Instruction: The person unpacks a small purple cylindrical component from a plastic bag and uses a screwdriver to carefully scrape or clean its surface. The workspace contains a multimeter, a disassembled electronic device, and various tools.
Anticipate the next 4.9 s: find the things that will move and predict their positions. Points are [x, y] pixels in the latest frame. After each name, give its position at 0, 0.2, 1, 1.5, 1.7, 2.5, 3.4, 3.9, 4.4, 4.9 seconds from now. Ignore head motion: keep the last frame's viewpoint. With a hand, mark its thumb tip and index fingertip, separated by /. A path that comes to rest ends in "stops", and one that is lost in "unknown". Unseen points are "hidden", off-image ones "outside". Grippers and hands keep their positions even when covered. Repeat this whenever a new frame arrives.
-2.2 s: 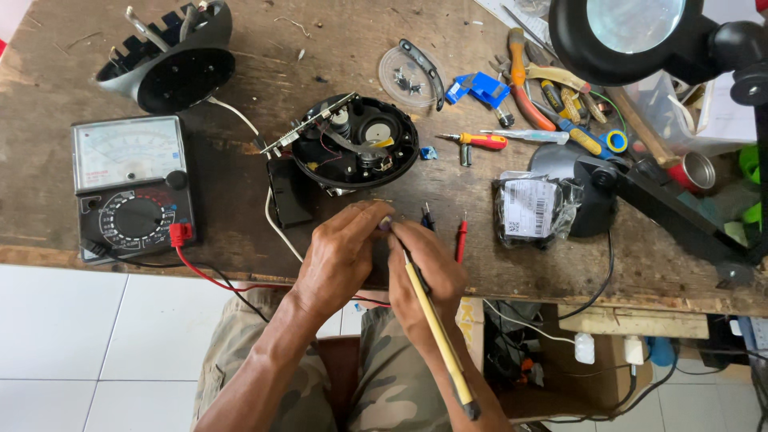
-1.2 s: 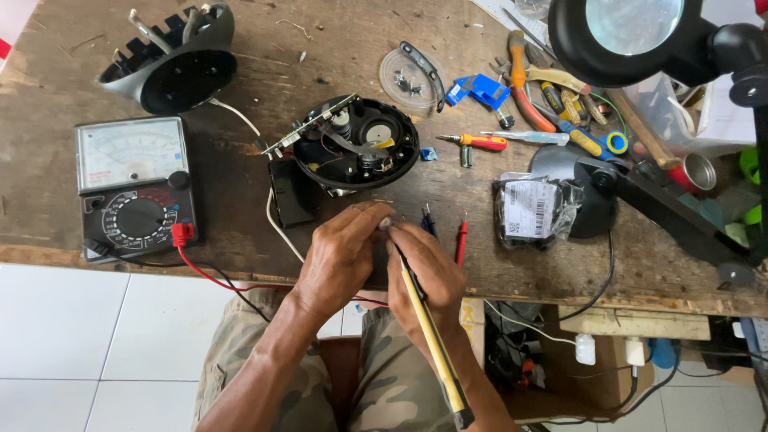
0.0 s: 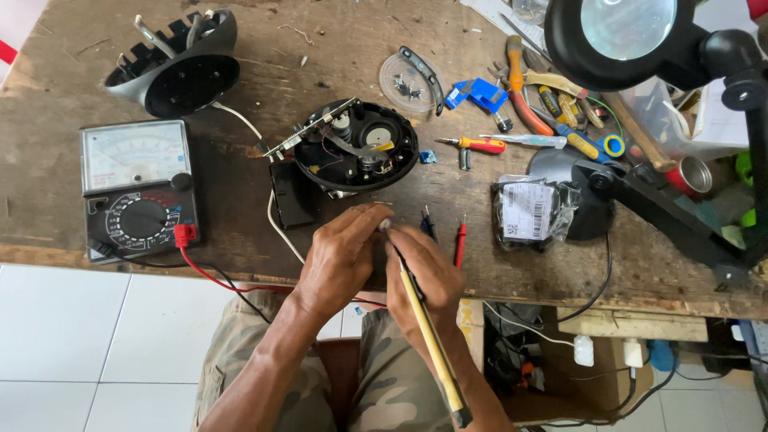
purple cylindrical battery: [384, 226] [384, 227] [376, 226] [417, 266] [416, 266] [394, 268] [381, 247] stops
yellow utility knife: [428, 334] [444, 323] [513, 304] [533, 302] [531, 301] [533, 315] [468, 341] [468, 336] [459, 343] [458, 352]
left hand: [371, 225]/[393, 215] [375, 226]/[394, 214] [386, 231]/[392, 214] [423, 285]/[429, 259] [423, 286]/[424, 258] [389, 280]/[395, 258] [375, 257]/[392, 227] [379, 254]/[395, 239] stops
right hand: [391, 241]/[384, 233] [394, 236]/[389, 228] [428, 238]/[424, 231] [457, 270]/[443, 256] [456, 269]/[442, 259] [443, 284]/[428, 270] [391, 262]/[386, 250] stops

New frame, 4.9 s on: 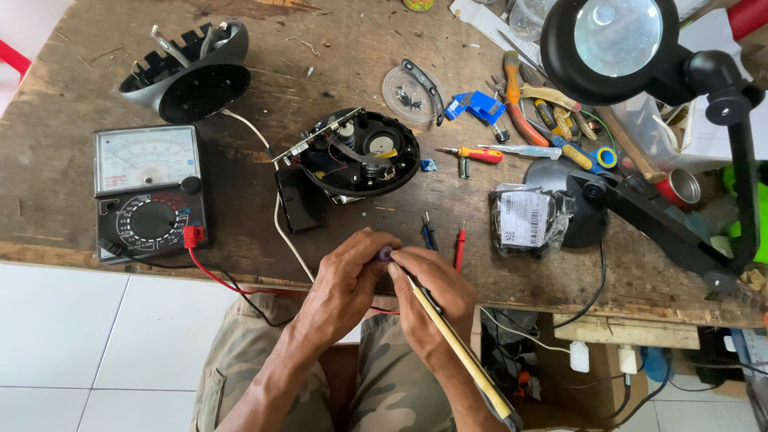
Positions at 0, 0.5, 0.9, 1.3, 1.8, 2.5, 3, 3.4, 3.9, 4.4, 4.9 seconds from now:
yellow utility knife: [457, 350] [443, 354] [453, 355] [461, 350] [450, 353] [442, 359] [452, 356] [447, 355] [435, 361] [450, 356] [445, 355]

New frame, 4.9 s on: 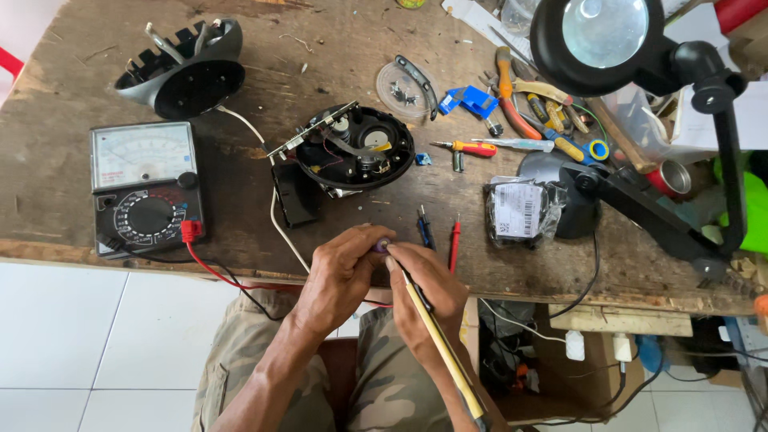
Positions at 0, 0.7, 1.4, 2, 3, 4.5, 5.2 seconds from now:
yellow utility knife: [439, 343] [449, 342] [440, 349] [450, 337] [499, 240] stops
right hand: [391, 262]/[389, 248] [393, 261]/[387, 256] [386, 265]/[382, 252] [395, 255]/[388, 250] [397, 248]/[397, 247] [392, 241]/[394, 242] [393, 241]/[394, 239]

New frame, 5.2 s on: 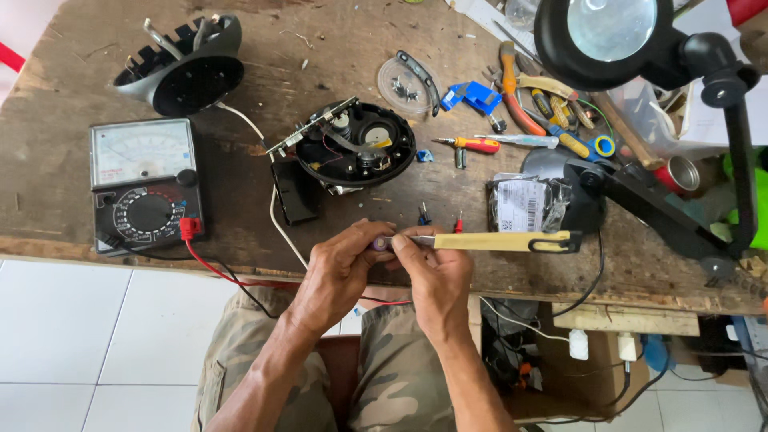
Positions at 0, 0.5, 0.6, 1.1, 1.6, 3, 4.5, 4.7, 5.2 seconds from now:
yellow utility knife: [498, 241] [498, 242] [498, 242] [498, 239] [496, 238] [441, 341] [452, 334] [434, 346] [448, 331]
right hand: [394, 240]/[395, 238] [391, 242]/[393, 242] [396, 240]/[396, 243] [395, 241]/[397, 240] [393, 241]/[394, 241] [394, 259]/[392, 250] [396, 251]/[391, 244] [387, 256]/[383, 253] [395, 250]/[391, 243]

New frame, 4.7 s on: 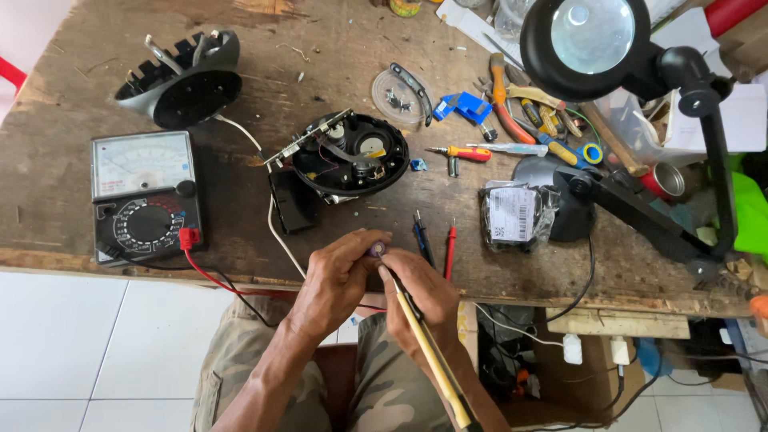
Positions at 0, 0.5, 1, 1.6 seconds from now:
yellow utility knife: [427, 349] [441, 334] [428, 337] [433, 338]

